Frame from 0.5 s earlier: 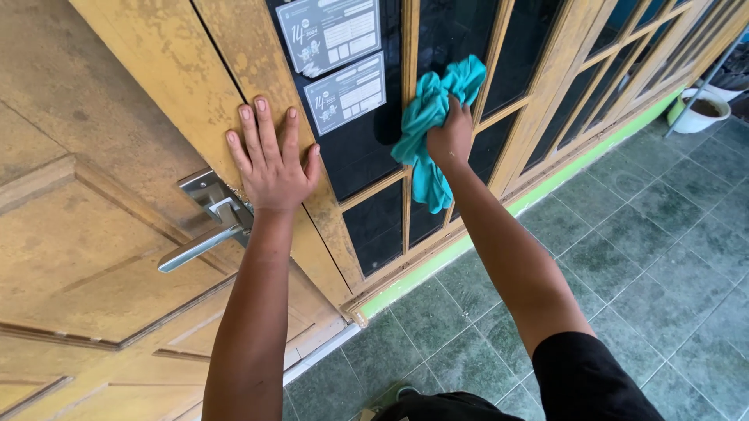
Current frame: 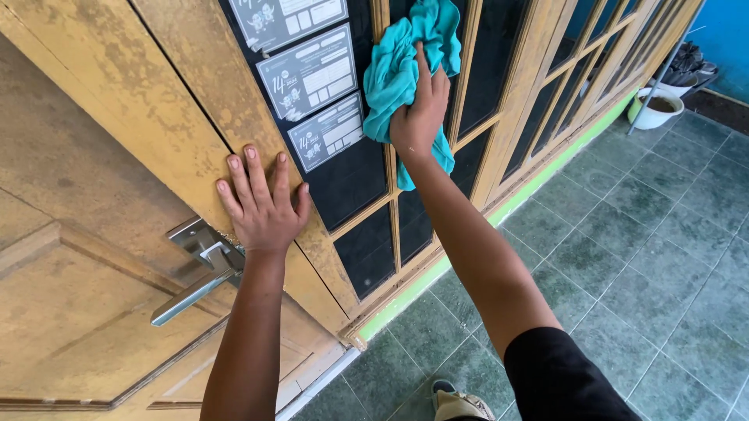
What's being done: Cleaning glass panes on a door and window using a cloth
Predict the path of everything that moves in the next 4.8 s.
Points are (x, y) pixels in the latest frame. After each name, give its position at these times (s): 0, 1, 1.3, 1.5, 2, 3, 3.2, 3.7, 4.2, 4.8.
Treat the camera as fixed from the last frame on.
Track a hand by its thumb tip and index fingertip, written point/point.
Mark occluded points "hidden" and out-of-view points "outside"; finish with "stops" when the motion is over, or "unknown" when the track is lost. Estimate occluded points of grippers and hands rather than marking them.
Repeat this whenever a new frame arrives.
turquoise cleaning cloth: (407, 80) (468, 30) (447, 27) (459, 39) (448, 174) outside outside (485, 128) (464, 233) (371, 379)
left hand: (305, 183)/(282, 153) (325, 129)/(293, 104) (324, 130)/(291, 105) (326, 130)/(290, 105) (350, 152)/(317, 128) (428, 96)/(416, 66) (426, 96)/(414, 66) (425, 97)/(419, 63) (443, 235)/(415, 214) (339, 411)/(346, 412)
right hand: (413, 90)/(422, 47) outside outside (455, 45)/(456, 5) (451, 159)/(451, 149) outside outside (490, 117)/(502, 106) (471, 220)/(464, 211) (390, 356)/(388, 357)

